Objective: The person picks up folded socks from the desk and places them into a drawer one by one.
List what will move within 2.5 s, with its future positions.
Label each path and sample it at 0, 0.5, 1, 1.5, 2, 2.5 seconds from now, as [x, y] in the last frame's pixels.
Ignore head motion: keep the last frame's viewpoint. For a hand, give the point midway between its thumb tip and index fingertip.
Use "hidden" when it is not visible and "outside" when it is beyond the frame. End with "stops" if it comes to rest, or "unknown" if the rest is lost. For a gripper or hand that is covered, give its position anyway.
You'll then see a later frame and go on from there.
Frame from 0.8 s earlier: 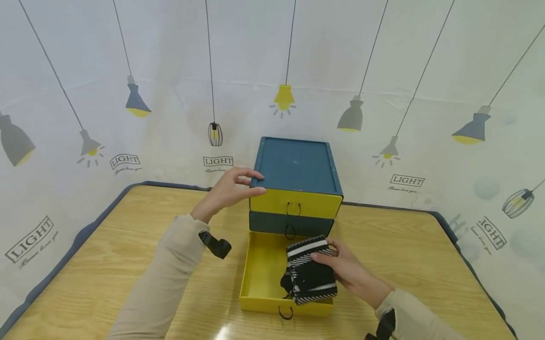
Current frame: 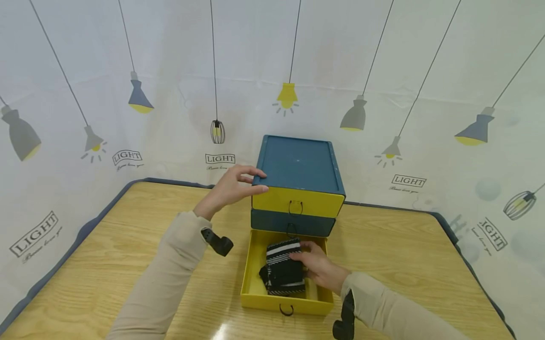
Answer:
right hand: [294, 245] [299, 240] [299, 282] [287, 313] [284, 313] unknown

